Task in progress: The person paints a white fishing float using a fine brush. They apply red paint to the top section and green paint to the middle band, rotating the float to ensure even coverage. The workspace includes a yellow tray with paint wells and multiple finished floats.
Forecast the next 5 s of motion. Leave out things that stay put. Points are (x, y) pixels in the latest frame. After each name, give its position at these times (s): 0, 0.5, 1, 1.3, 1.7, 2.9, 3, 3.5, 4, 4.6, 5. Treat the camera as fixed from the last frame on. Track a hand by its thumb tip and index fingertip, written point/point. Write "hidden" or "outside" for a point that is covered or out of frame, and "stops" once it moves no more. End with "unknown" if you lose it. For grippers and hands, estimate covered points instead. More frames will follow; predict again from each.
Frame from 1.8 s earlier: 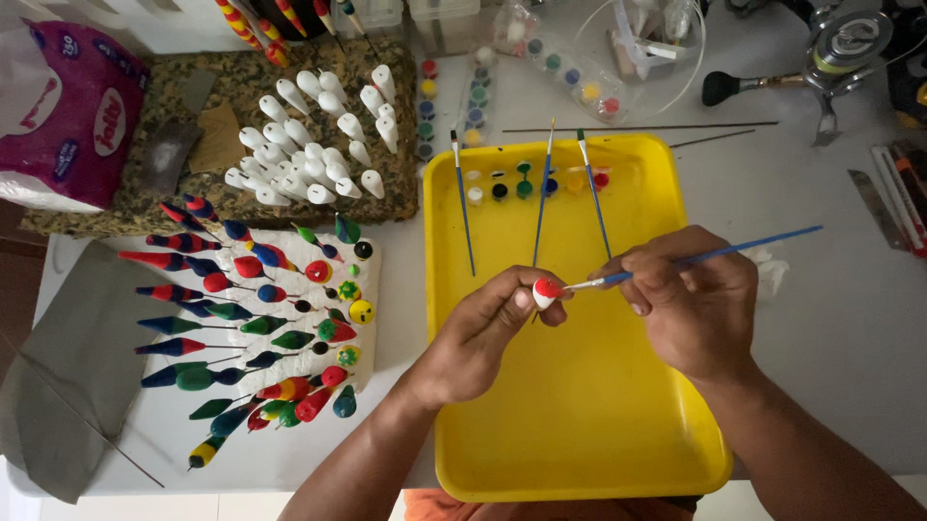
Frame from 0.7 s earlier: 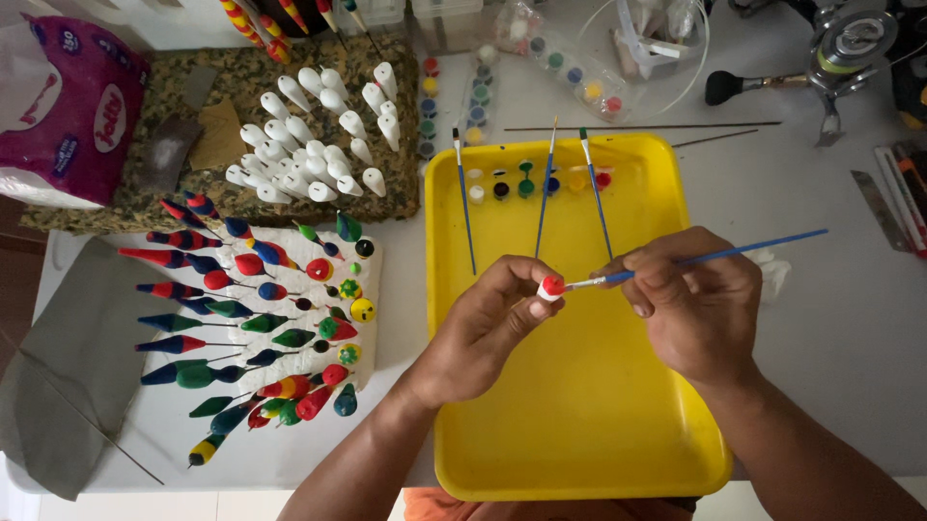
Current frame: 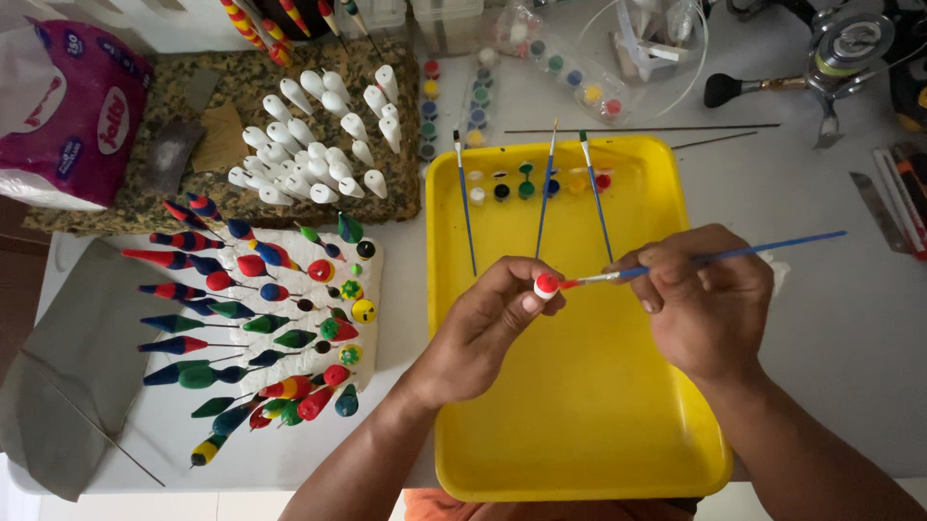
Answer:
white fishing float with red tip: (546, 287) (546, 287) (547, 288) (546, 287) (545, 287) (548, 289) (544, 285) (542, 288) (536, 289) (536, 293) (525, 286)
blue paintbrush with red-stained bristles: (701, 259) (694, 253) (688, 257) (701, 258) (692, 251) (707, 253) (710, 262) (694, 266) (697, 296) (692, 287) (709, 312)
left hand: (534, 297)/(551, 287) (535, 296)/(555, 289) (537, 297)/(557, 289) (535, 295)/(557, 288) (535, 295)/(557, 288) (536, 300)/(556, 293) (538, 300)/(548, 281) (551, 306)/(536, 285) (556, 317)/(535, 289) (558, 314)/(526, 298) (544, 297)/(513, 292)
right hand: (654, 258)/(652, 266) (647, 258)/(643, 261) (641, 266)/(637, 268) (658, 264)/(653, 265) (642, 262)/(640, 265) (654, 260)/(653, 270) (657, 258)/(658, 273) (638, 270)/(636, 270) (625, 286)/(621, 277) (617, 280)/(616, 268) (625, 299)/(626, 281)

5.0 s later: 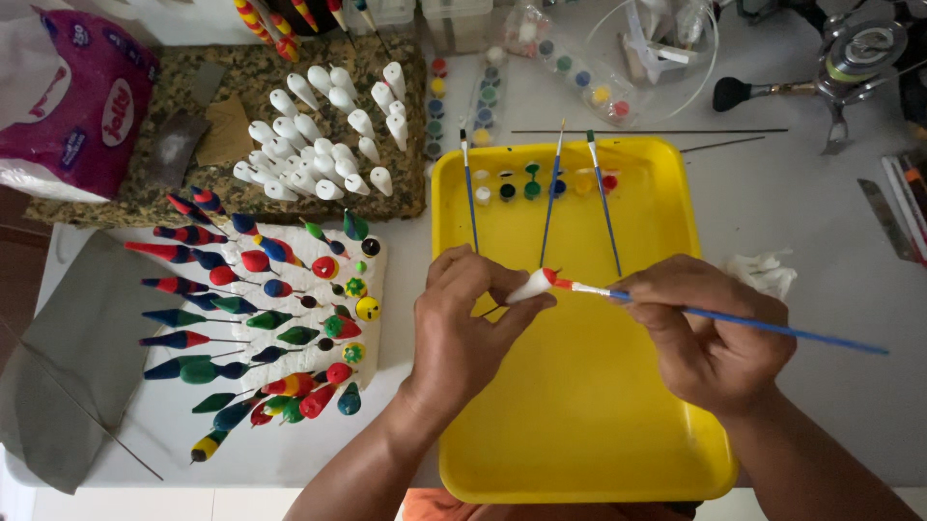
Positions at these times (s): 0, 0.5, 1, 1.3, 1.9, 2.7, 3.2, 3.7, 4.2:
white fishing float with red tip: (532, 287) (538, 294) (537, 294) (538, 293) (536, 290) (535, 289) (526, 275) (513, 258) (526, 267)
blue paintbrush with red-stained bristles: (720, 317) (703, 361) (690, 365) (689, 366) (691, 366) (694, 364) (778, 279) (663, 150) (657, 153)
left hand: (550, 299)/(519, 292) (554, 305)/(526, 291) (546, 298)/(525, 297) (545, 296)/(524, 295) (544, 294)/(523, 293) (550, 296)/(526, 290) (547, 298)/(522, 277) (510, 273)/(511, 254) (522, 283)/(524, 258)
right hand: (635, 302)/(636, 283) (621, 331)/(630, 307) (610, 332)/(615, 310) (612, 334)/(614, 312) (613, 336)/(615, 314) (617, 334)/(620, 315) (749, 260)/(745, 270) (632, 155)/(642, 150) (625, 164)/(635, 157)

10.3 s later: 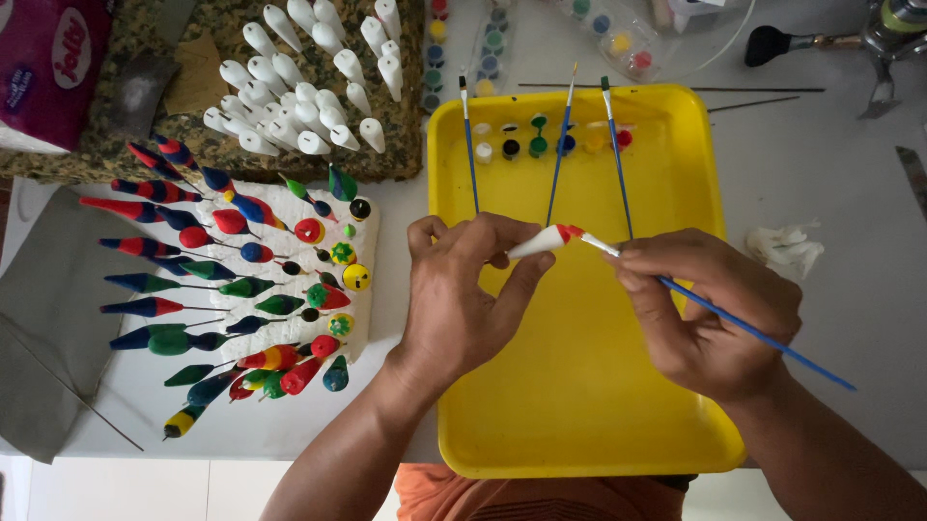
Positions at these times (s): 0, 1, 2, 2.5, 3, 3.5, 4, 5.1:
left hand: (546, 258)/(534, 240) (548, 258)/(533, 245) (545, 254)/(531, 251) (543, 253)/(534, 252) (541, 251)/(539, 257) (538, 247)/(536, 266) (549, 256)/(538, 246) (543, 250)/(536, 249)
right hand: (632, 262)/(631, 258) (618, 269)/(616, 259) (623, 271)/(616, 264) (621, 273)/(617, 267) (619, 275)/(615, 268) (618, 276)/(614, 270) (636, 261)/(633, 261) (624, 271)/(617, 267)

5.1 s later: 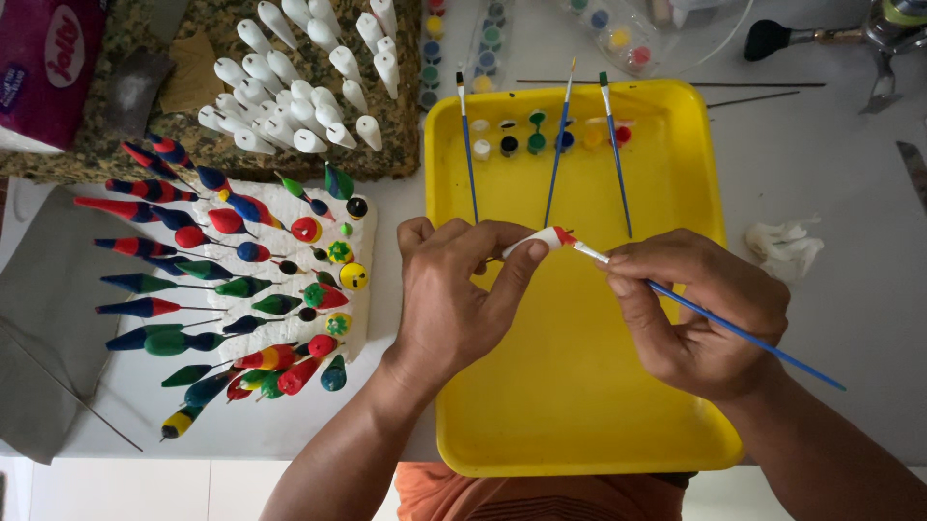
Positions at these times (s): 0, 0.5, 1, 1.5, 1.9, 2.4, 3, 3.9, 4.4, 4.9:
blue paintbrush with red-stained bristles: (702, 311) (702, 314) (701, 316) (698, 312) (699, 312) (699, 315) (743, 328) (757, 329) (712, 341) (710, 344)
left hand: (540, 247)/(534, 247) (536, 245)/(537, 251) (533, 242)/(534, 254) (538, 245)/(537, 264) (535, 246)/(537, 256) (532, 242)/(535, 258) (523, 238)/(538, 262) (557, 275)/(544, 243) (558, 269)/(544, 242) (555, 268)/(543, 245)
right hand: (621, 268)/(615, 265) (619, 272)/(612, 266) (617, 275)/(612, 269) (617, 269)/(611, 262) (616, 271)/(610, 267) (616, 271)/(612, 268) (654, 279)/(661, 270) (689, 286)/(684, 277) (636, 296)/(631, 286) (632, 289)/(629, 286)

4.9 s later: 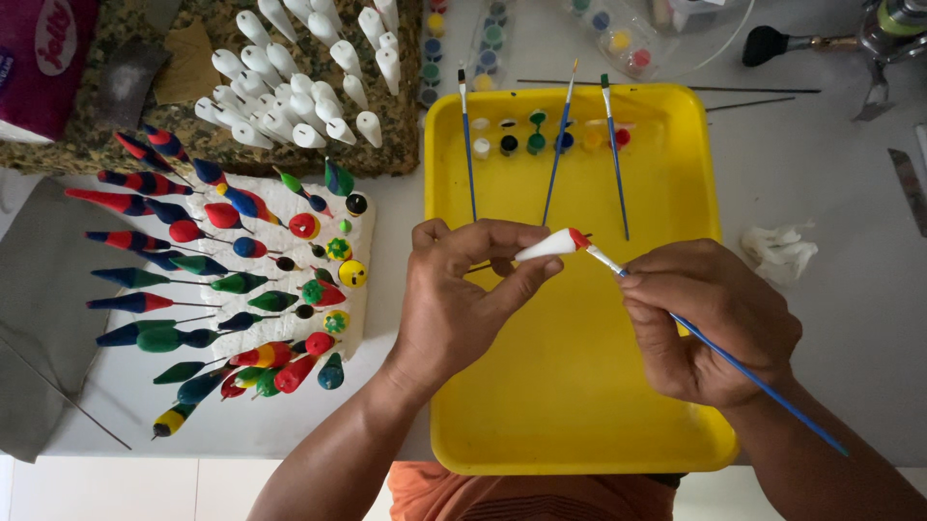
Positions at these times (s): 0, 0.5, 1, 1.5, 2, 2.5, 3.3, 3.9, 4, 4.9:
blue paintbrush with red-stained bristles: (711, 344) (708, 345) (705, 347) (704, 347) (703, 349) (702, 349) (759, 336) (744, 330) (740, 337) (707, 353)
left hand: (556, 267)/(545, 244) (554, 264)/(544, 244) (551, 264)/(538, 244) (552, 260)/(538, 244) (550, 260)/(541, 247) (549, 257)/(538, 250) (553, 267)/(546, 242) (543, 252)/(543, 259) (541, 251)/(546, 270) (542, 249)/(543, 267)
right hand: (634, 290)/(631, 286) (634, 291)/(631, 288) (628, 297)/(629, 291) (631, 299)/(627, 292) (632, 297)/(628, 294) (630, 301)/(626, 294) (689, 293)/(689, 277) (667, 284)/(662, 272) (669, 295)/(665, 279) (631, 297)/(626, 290)

